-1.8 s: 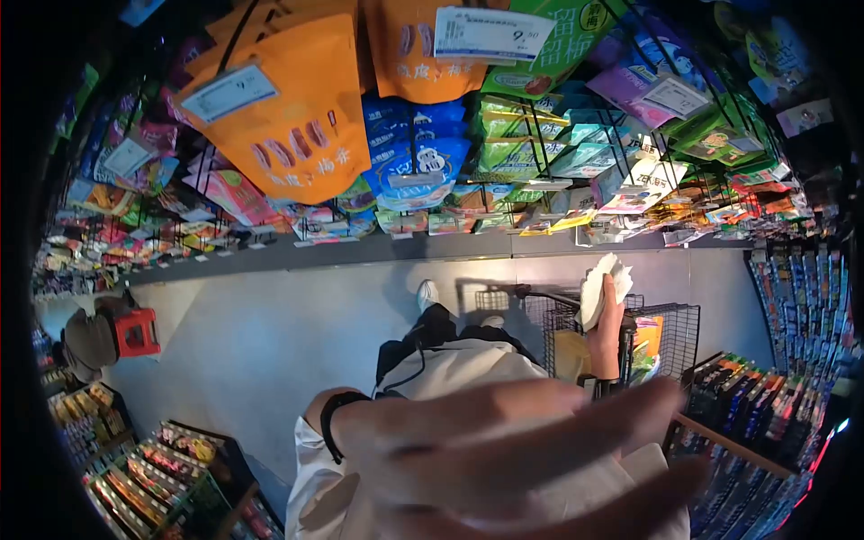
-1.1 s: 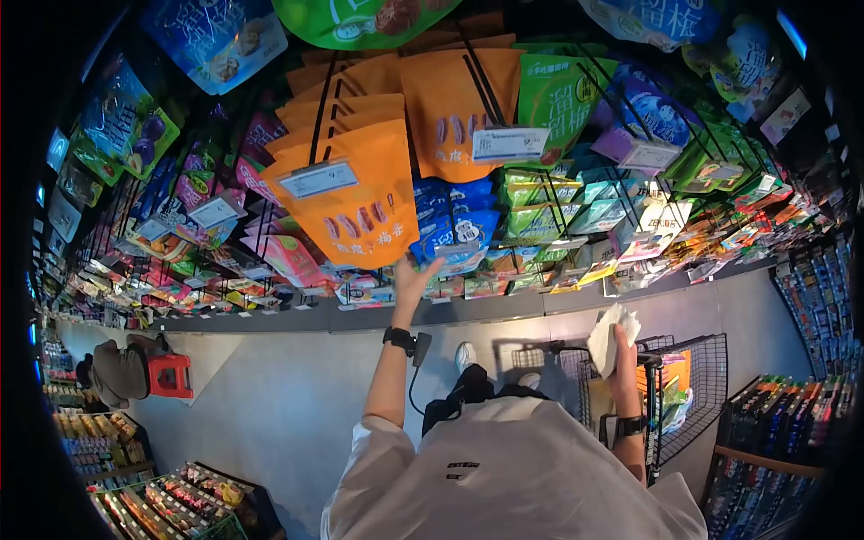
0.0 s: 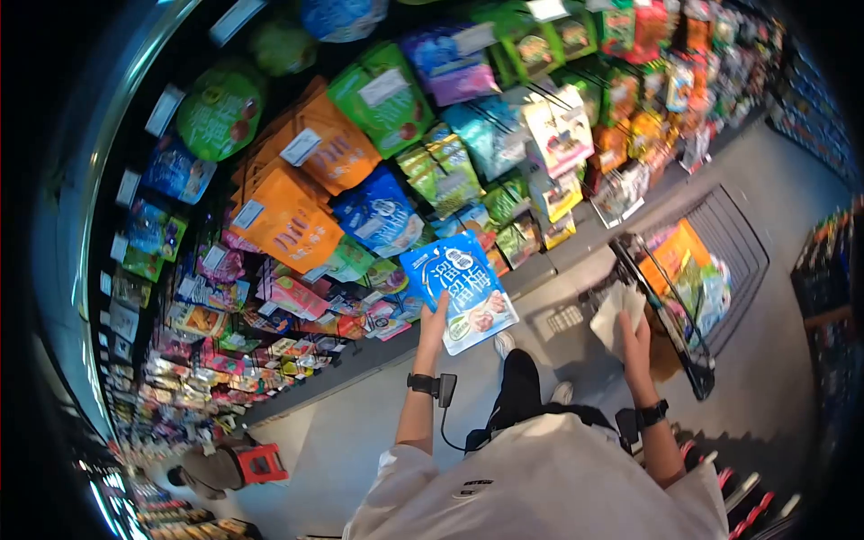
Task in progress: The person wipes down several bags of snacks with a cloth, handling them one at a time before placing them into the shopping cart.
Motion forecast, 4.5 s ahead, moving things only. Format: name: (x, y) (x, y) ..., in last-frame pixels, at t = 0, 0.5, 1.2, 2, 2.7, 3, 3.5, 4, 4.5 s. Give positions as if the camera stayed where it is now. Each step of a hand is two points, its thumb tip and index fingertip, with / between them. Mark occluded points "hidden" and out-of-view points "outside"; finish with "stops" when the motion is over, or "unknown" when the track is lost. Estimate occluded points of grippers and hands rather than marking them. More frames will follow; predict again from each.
blue plum snack bag: (459, 292) (632, 382) (581, 411) (586, 415) (587, 390) (544, 323) (540, 334) (566, 369) (589, 341)
white cloth: (616, 316) (623, 314) (621, 295) (620, 323) (569, 346) (534, 377) (594, 341) (612, 356) (602, 364)
left hand: (444, 294)/(444, 290) (584, 357)/(579, 321) (570, 371)/(581, 337) (571, 369)/(584, 336) (560, 331)/(569, 325) (505, 290)/(534, 288) (505, 295)/(536, 292) (551, 344)/(561, 324) (562, 361)/(552, 298)
right hand: (624, 315)/(623, 303) (618, 339)/(635, 306) (614, 315)/(626, 285) (606, 348)/(626, 317) (568, 362)/(584, 325) (541, 390)/(540, 356) (594, 338)/(596, 324) (615, 351)/(599, 354) (602, 357)/(587, 345)

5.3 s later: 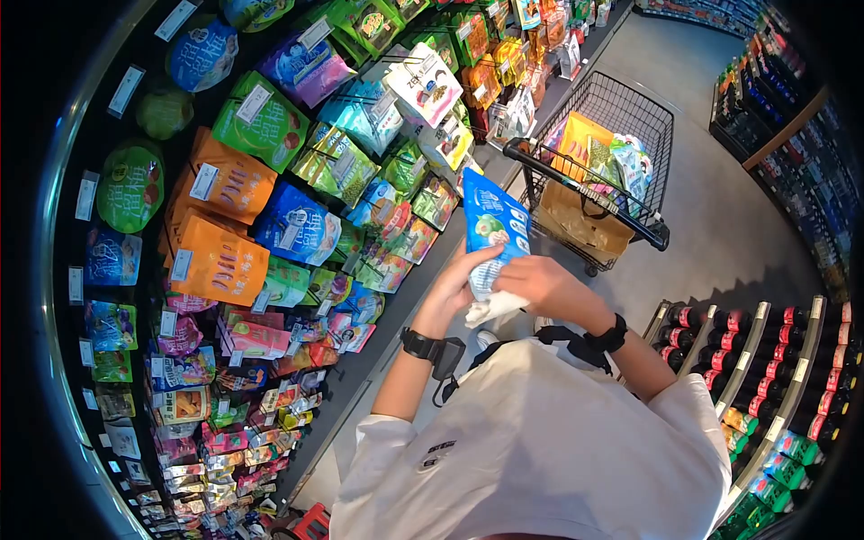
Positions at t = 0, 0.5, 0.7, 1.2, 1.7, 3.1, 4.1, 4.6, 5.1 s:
blue plum snack bag: (494, 235) (482, 210) (496, 226) (509, 234) (521, 239) (518, 235) (510, 234) (526, 240) (459, 201)
white cloth: (494, 308) (485, 271) (522, 217) (543, 194) (546, 188) (607, 193) (547, 189) (505, 208) (482, 240)
left hand: (499, 247)/(498, 233) (471, 234)/(487, 226) (481, 249)/(498, 238) (491, 272)/(502, 230) (507, 288)/(510, 223) (513, 263)/(499, 224) (517, 264)/(505, 228) (521, 273)/(509, 235) (430, 217)/(463, 204)
right hand: (521, 302)/(504, 285) (497, 287)/(489, 234) (516, 232)/(535, 184) (547, 223)/(543, 182) (543, 215)/(544, 169) (602, 191)/(593, 185) (547, 218)/(553, 183) (510, 250)/(498, 207) (493, 280)/(471, 245)

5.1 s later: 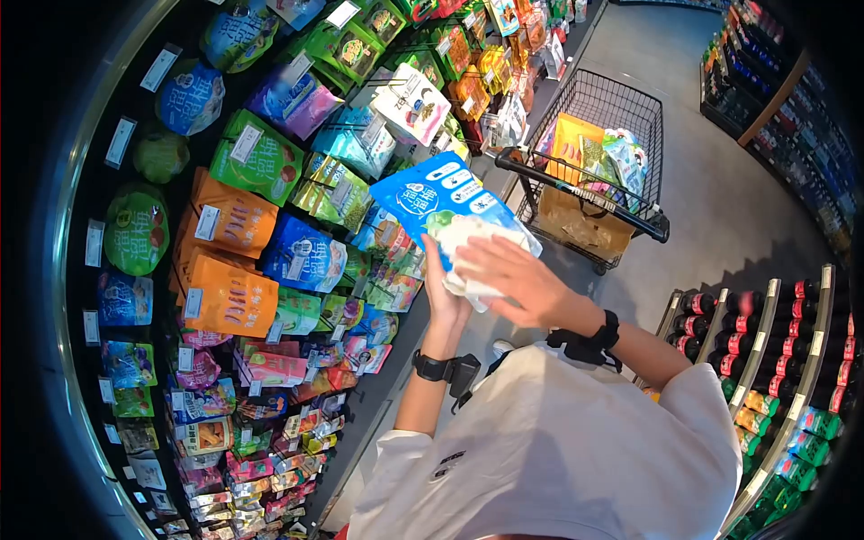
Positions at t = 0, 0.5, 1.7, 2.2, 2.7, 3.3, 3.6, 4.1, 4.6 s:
blue plum snack bag: (452, 220) (437, 220) (499, 238) (514, 250) (481, 236) (492, 237) (495, 242) (473, 251) (469, 255)
white cloth: (475, 256) (478, 223) (551, 199) (568, 191) (532, 255) (501, 298) (491, 316) (538, 202) (507, 221)
left hand: (425, 238)/(456, 222) (412, 234)/(443, 214) (452, 235)/(477, 227) (474, 250)/(495, 244) (431, 236)/(453, 226) (474, 249)/(496, 239) (481, 256)/(493, 248) (437, 247)/(461, 237) (439, 247)/(463, 240)
right hand: (491, 294)/(465, 263) (493, 257)/(484, 223) (555, 195)/(537, 195) (574, 188)/(554, 185) (532, 244)/(518, 253) (500, 295)/(503, 287) (486, 320)/(496, 309) (548, 214)/(535, 214) (517, 254)/(517, 237)

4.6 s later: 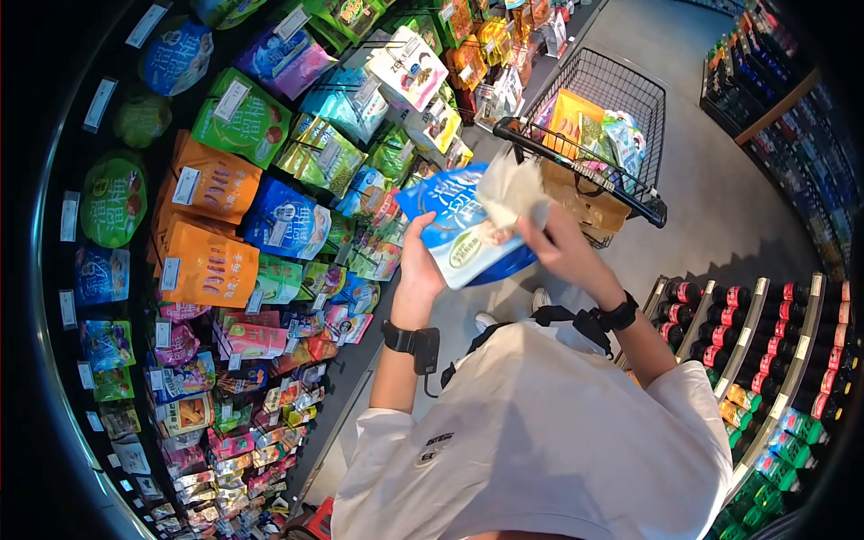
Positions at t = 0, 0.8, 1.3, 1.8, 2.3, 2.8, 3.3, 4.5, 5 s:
blue plum snack bag: (466, 224) (448, 190) (462, 207) (471, 198) (451, 192) (485, 171) (464, 224) (431, 235) (454, 217)
white cloth: (512, 190) (521, 205) (519, 182) (489, 209) (518, 226) (507, 247) (487, 278) (519, 228) (545, 207)
left hand: (434, 213)/(460, 207) (418, 222)/(436, 195) (428, 216)/(452, 201) (462, 237)/(476, 222) (433, 234)/(448, 210) (472, 222)/(435, 189) (455, 227)/(489, 219) (422, 251)/(461, 245) (406, 224)/(428, 211)
right hand: (521, 226)/(520, 208) (535, 203)/(521, 196) (538, 187)/(538, 161) (497, 249)/(478, 201) (524, 211)/(512, 207) (519, 240)/(526, 233) (504, 268)/(503, 250) (504, 245)/(496, 239) (531, 225)/(529, 208)

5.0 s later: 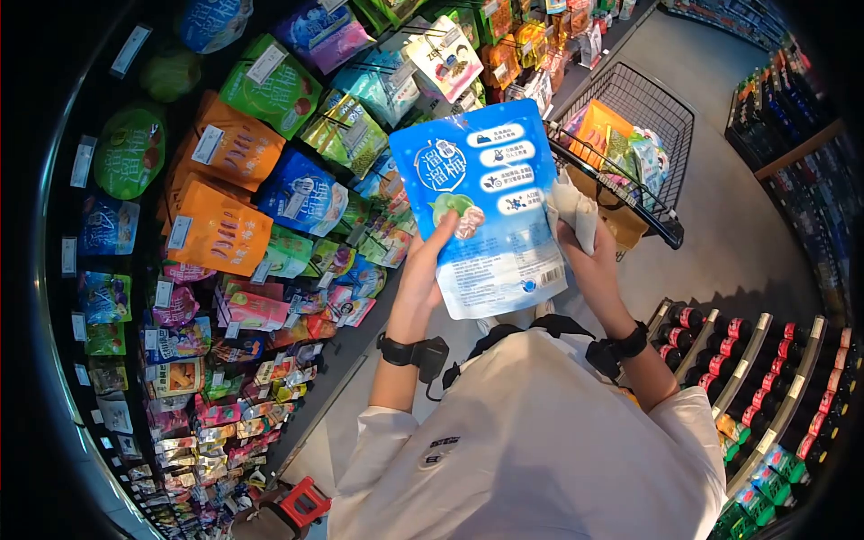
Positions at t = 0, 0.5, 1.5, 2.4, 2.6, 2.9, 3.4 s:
blue plum snack bag: (483, 209) (476, 201) (495, 216) (487, 250) (491, 229) (488, 180) (660, 128)
white cloth: (574, 212) (580, 213) (530, 199) (556, 195) (573, 202) (556, 211) (672, 133)
left hand: (434, 210)/(457, 200) (441, 208)/(452, 194) (496, 243)/(494, 214) (481, 268)/(485, 242) (484, 246)/(484, 226) (467, 185)/(463, 172) (479, 158)/(469, 152)
right hand: (558, 228)/(558, 211) (576, 218)/(560, 203) (508, 239)/(510, 187) (546, 206)/(544, 196) (564, 204)/(555, 194) (550, 215)/(537, 217) (671, 127)/(665, 126)

